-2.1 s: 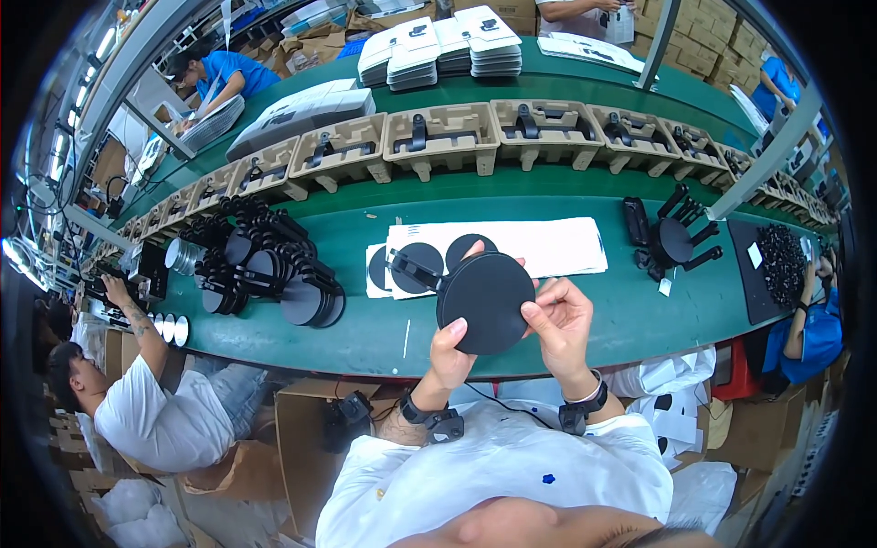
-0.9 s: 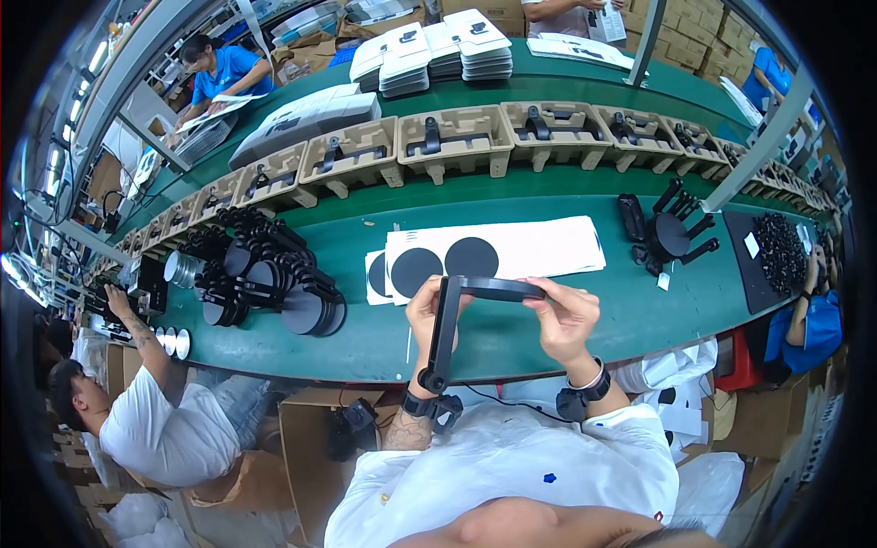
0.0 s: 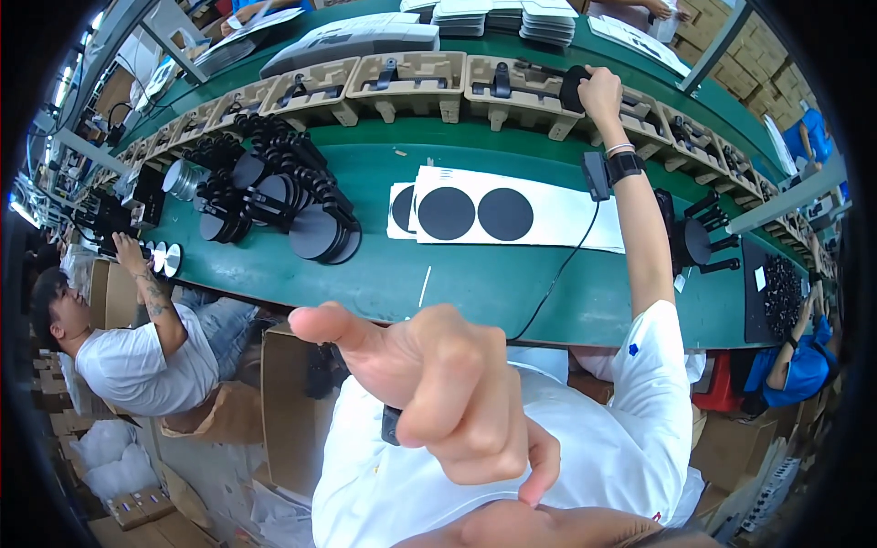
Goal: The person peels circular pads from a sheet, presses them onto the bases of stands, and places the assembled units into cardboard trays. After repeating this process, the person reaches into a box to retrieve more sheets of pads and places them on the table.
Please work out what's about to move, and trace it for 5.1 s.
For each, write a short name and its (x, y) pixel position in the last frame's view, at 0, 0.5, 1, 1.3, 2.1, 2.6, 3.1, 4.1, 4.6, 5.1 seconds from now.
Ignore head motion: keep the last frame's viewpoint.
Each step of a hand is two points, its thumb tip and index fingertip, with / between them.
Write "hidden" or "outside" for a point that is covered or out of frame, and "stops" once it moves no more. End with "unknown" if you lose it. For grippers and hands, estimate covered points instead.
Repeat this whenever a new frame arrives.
black round-base stand: (317, 232) (317, 232) (317, 232) (317, 232) (317, 232) (317, 232) (317, 232) (294, 255) (404, 244) (403, 245)
black circular pad: (506, 214) (506, 214) (506, 214) (506, 214) (475, 218) (470, 215) (531, 188) (487, 216) (433, 244) (425, 251)
left hand: (331, 297)/(394, 448) (305, 298)/(367, 439) (282, 269)/(336, 416) (290, 256)/(335, 414) (283, 249)/(319, 385) (311, 241)/(380, 281) (421, 235)/(410, 220) (253, 266)/(267, 223) (324, 239)/(388, 192) (323, 240)/(384, 188)
right hand: (586, 81)/(587, 72) (576, 113)/(582, 103) (500, 203)/(478, 190) (494, 205)/(476, 195) (487, 206)/(465, 194) (481, 202)/(461, 194) (537, 168)/(535, 172) (499, 229)/(510, 228) (448, 260)/(466, 259) (443, 267)/(462, 270)

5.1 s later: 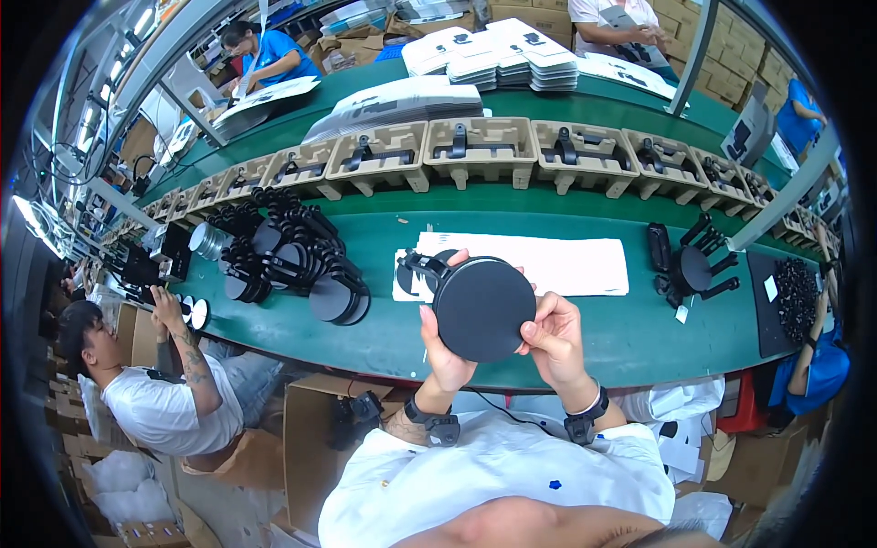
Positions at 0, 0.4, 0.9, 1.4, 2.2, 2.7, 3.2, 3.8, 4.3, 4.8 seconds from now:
black round-base stand: (478, 306) (461, 309) (434, 310) (413, 293) (533, 139) (522, 143) (517, 142) (517, 142) hidden hidden
black circular pad: (486, 310) (471, 312) (450, 312) (428, 293) hidden hidden hidden hidden hidden hidden
black circular pad: (444, 263) (444, 263) (444, 263) (444, 263) (444, 263) (444, 263) (418, 258) (327, 315) (448, 309) (471, 302)
white backing sheet: (528, 263) (528, 263) (528, 263) (528, 263) (528, 263) (528, 263) (528, 263) (445, 265) (370, 214) (370, 214)
left hand: (414, 303)/(461, 252) (410, 314)/(454, 252) (426, 334)/(435, 258) (413, 314)/(403, 254) (434, 293)/(410, 265) (438, 279)/(407, 265) (424, 273)/(403, 272) (275, 331)/(292, 343) (272, 308)/(258, 296) (282, 301)/(288, 258)
right hand: (524, 322)/(539, 323) (508, 324)/(524, 324) (480, 317)/(496, 314) (453, 332)/(449, 316) (544, 130)/(548, 116) (522, 148)/(532, 140) (455, 300)/(456, 260) (443, 317)/(434, 269) (436, 319)/(428, 316) (462, 317)/(465, 312)

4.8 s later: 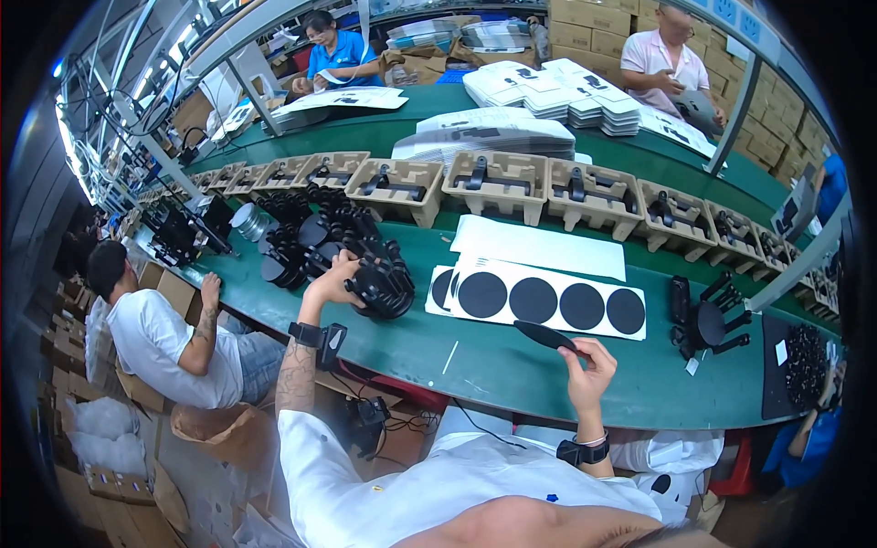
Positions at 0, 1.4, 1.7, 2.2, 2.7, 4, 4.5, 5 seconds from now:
black round-base stand: (354, 267) (487, 312) (477, 313) (462, 310) (435, 300) (482, 271) (466, 264) (528, 166)
black circular pad: (545, 336) (509, 325) (502, 324) (493, 321) (461, 308) hidden hidden hidden
left hand: (355, 307)/(369, 263) (445, 302)/(496, 267) (440, 310)/(492, 271) (462, 340)/(482, 279) (427, 313)/(441, 263) (463, 288)/(473, 294) (465, 298)/(472, 298) (435, 304)/(426, 282)
right hand: (564, 350)/(569, 347) (534, 335)/(538, 333) (526, 336)/(530, 333) (505, 321)/(512, 324) (462, 343)/(469, 324) (522, 289)/(528, 275) (503, 285)/(510, 274) (551, 175)/(562, 161)

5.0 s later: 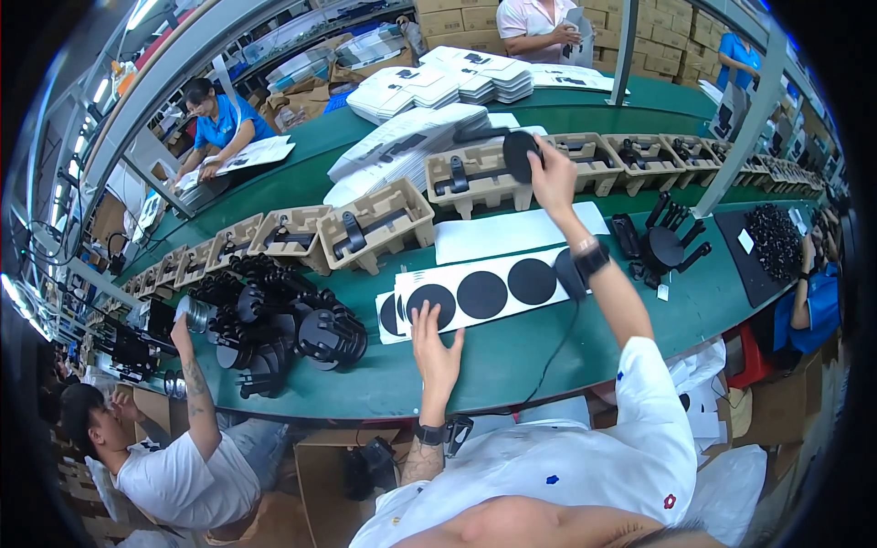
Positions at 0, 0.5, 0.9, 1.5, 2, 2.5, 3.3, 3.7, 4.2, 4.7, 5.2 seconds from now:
black round-base stand: hidden hidden hidden hidden hidden hidden hidden hidden hidden (263, 337) (222, 336)
black circular pad: (567, 269) (567, 269) (567, 269) (567, 269) (567, 269) (567, 269) (567, 269) (504, 296) (626, 301) (612, 326) (522, 343)
white backing sheet: (517, 232) (517, 232) (520, 236) (705, 356) hidden hidden hidden hidden hidden hidden hidden
left hand: (460, 329)/(440, 310) (459, 335)/(438, 312) (450, 341)/(431, 317) (419, 336)/(401, 313) (425, 336)/(406, 314) (424, 336)/(403, 310) (409, 356)/(379, 309) (410, 340)/(380, 305) (404, 340)/(372, 308) (268, 354)/(252, 325) (245, 353)/(226, 300)
right hand: (529, 158)/(534, 141) (530, 185)/(533, 168) (553, 241)/(560, 228) (691, 381)/(707, 369) (656, 365)/(660, 356) (670, 347)/(676, 341) (536, 288)/(527, 269) (540, 281)/(529, 270) (648, 301)/(652, 294) (649, 321)/(654, 318) (579, 338)/(586, 332)

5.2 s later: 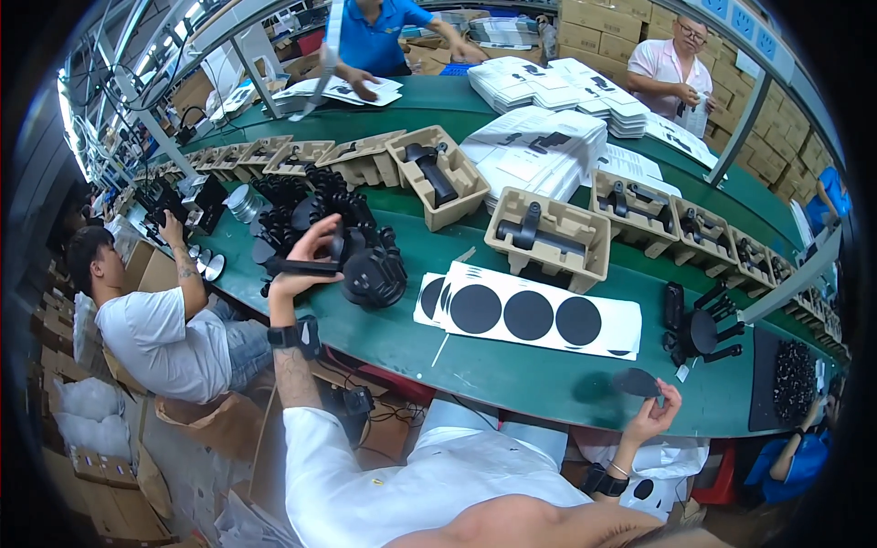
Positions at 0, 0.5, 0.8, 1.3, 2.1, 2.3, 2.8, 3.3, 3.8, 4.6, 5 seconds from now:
black round-base stand: (323, 256) (474, 310) (494, 326) (498, 326) (486, 318) (477, 311) (510, 318) (506, 306) (610, 243) (589, 238) (589, 238)
black circular pad: (636, 382) (522, 354) (507, 335) (506, 332) (494, 324) (480, 316) hidden hidden hidden hidden hidden
left hand: (345, 285)/(342, 220) (416, 309)/(467, 265) (430, 316)/(497, 283) (435, 315)/(500, 286) (481, 341)/(483, 279) (460, 322)/(467, 268) (495, 344)/(486, 300) (490, 327)/(486, 307) (445, 325)/(433, 298) (428, 331)/(424, 308) (417, 455)/(420, 459)
right hand: (654, 393)/(663, 390) (554, 360)/(568, 360) (536, 353)/(551, 355) (534, 352)/(548, 354) (517, 333)/(532, 335) (513, 339)/(529, 330) (536, 338)/(537, 322) (513, 327)/(531, 297) (617, 247)/(635, 231) (556, 304)/(567, 305) (531, 316)/(537, 321)

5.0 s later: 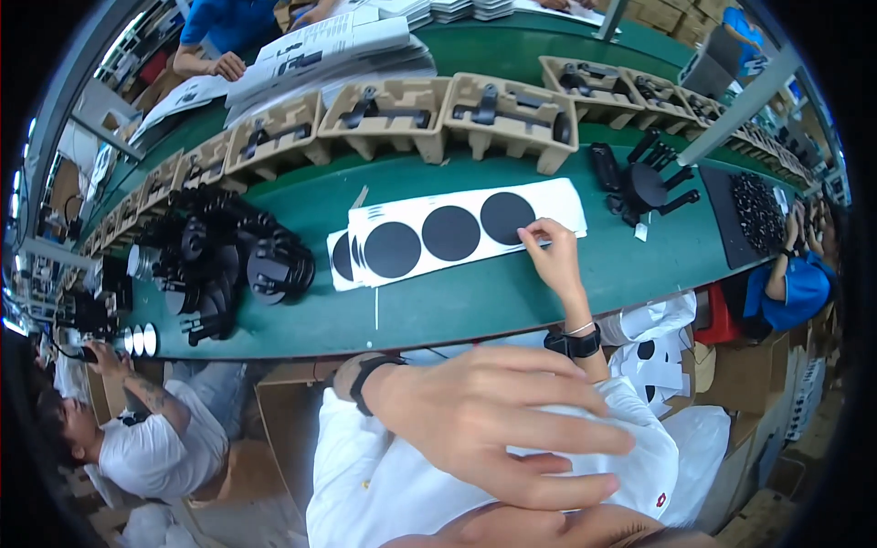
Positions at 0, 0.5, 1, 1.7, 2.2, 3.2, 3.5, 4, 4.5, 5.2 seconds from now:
black round-base stand: (645, 185) (645, 185) (645, 185) (645, 185) (645, 185) (645, 185) (645, 185) (656, 183) (506, 75) (505, 80)
left hand: (570, 462)/(602, 472) (593, 483)/(604, 450) (615, 425)/(634, 418) (496, 407)/(555, 442) (538, 368)/(627, 385) (610, 351)/(701, 365) (442, 228)/(435, 178) (407, 292)/(389, 253) (408, 290)/(388, 254) (400, 288)/(382, 257)
right hand: (523, 232)/(530, 234) (522, 248)/(527, 250) (517, 248)/(521, 249) (576, 168)/(580, 162) (552, 124)/(559, 111) (651, 214)/(655, 213) (653, 204)/(652, 226) (663, 189)/(663, 204) (502, 50)/(517, 51) (504, 71)/(515, 68)

